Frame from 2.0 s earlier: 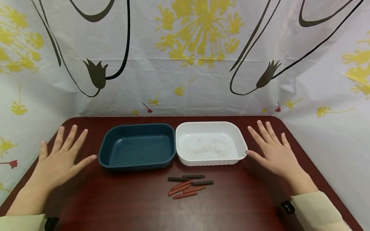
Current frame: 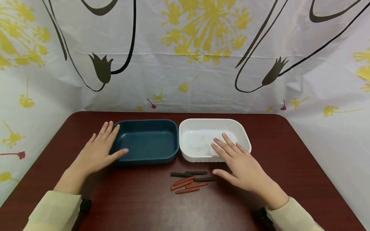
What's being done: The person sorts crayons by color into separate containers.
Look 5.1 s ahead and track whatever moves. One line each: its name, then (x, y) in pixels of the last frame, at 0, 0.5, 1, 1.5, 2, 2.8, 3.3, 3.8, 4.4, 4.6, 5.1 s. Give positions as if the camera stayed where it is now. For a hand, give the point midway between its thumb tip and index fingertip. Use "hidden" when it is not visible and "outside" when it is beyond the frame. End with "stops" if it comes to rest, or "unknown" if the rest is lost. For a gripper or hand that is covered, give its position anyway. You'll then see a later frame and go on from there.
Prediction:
red crayon: (187, 191) (187, 191) (187, 191) (187, 191) (187, 191) (187, 191) (188, 194) (188, 193) (183, 191) (181, 188) (179, 181)
right hand: (215, 158) (206, 165) (198, 173) (192, 182) (189, 193) (188, 195) (191, 196) (192, 195) (187, 192) (185, 190) (181, 183)

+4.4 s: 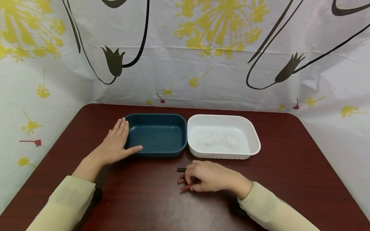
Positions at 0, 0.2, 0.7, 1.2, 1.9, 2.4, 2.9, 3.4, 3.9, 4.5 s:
red crayon: (190, 186) (188, 183) (187, 176) (184, 167) (173, 157) (164, 147) (160, 142) (158, 139) (159, 148) (159, 148)
right hand: (194, 187) (192, 185) (189, 178) (186, 169) (176, 159) (167, 150) (162, 143) (160, 141) (162, 138) (166, 138)

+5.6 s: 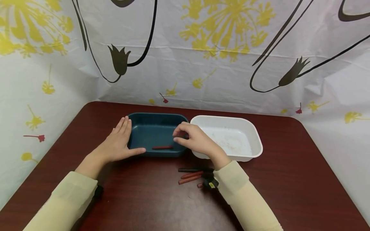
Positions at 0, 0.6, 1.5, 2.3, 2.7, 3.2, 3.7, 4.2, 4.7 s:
right hand: (177, 139) (181, 142) (185, 152) (195, 167) (200, 172) (203, 178) (205, 182) (205, 186) (207, 188)

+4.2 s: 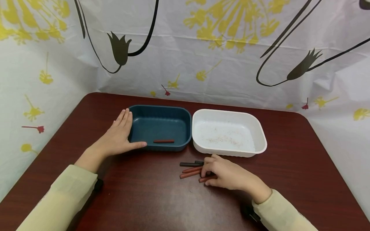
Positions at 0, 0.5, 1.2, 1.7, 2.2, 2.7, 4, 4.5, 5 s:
red crayon: (209, 178) (210, 180) (211, 180) (207, 176) (201, 174) (195, 172) (181, 155) (178, 147) (175, 140)
right hand: (208, 182) (209, 184) (211, 182) (206, 178) (201, 175) (194, 174) (181, 157) (177, 149) (175, 143)

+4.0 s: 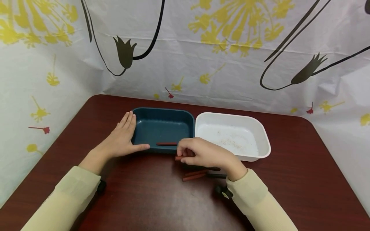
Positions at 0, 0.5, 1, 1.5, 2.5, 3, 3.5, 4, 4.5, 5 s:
red crayon: (184, 158) (181, 150) (178, 143) (177, 136) (170, 137) stops
right hand: (183, 159) (180, 151) (178, 145) (174, 139) (173, 132) (181, 130) (188, 129) (194, 131) (201, 135) (206, 139)

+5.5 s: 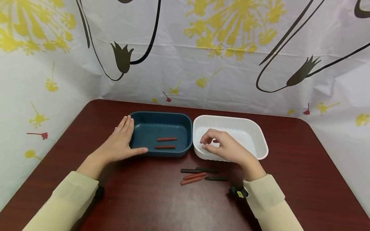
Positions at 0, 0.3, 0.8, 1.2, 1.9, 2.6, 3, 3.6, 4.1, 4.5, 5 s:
red crayon: (192, 180) (192, 180) (192, 180) (192, 180) (192, 180) (192, 180) (191, 181) (194, 185) (195, 187) (194, 187) (190, 187)
right hand: (205, 147) (204, 151) (204, 160) (203, 168) (196, 179) (193, 183) (193, 184) (196, 189) (199, 190) (198, 189) (194, 188)

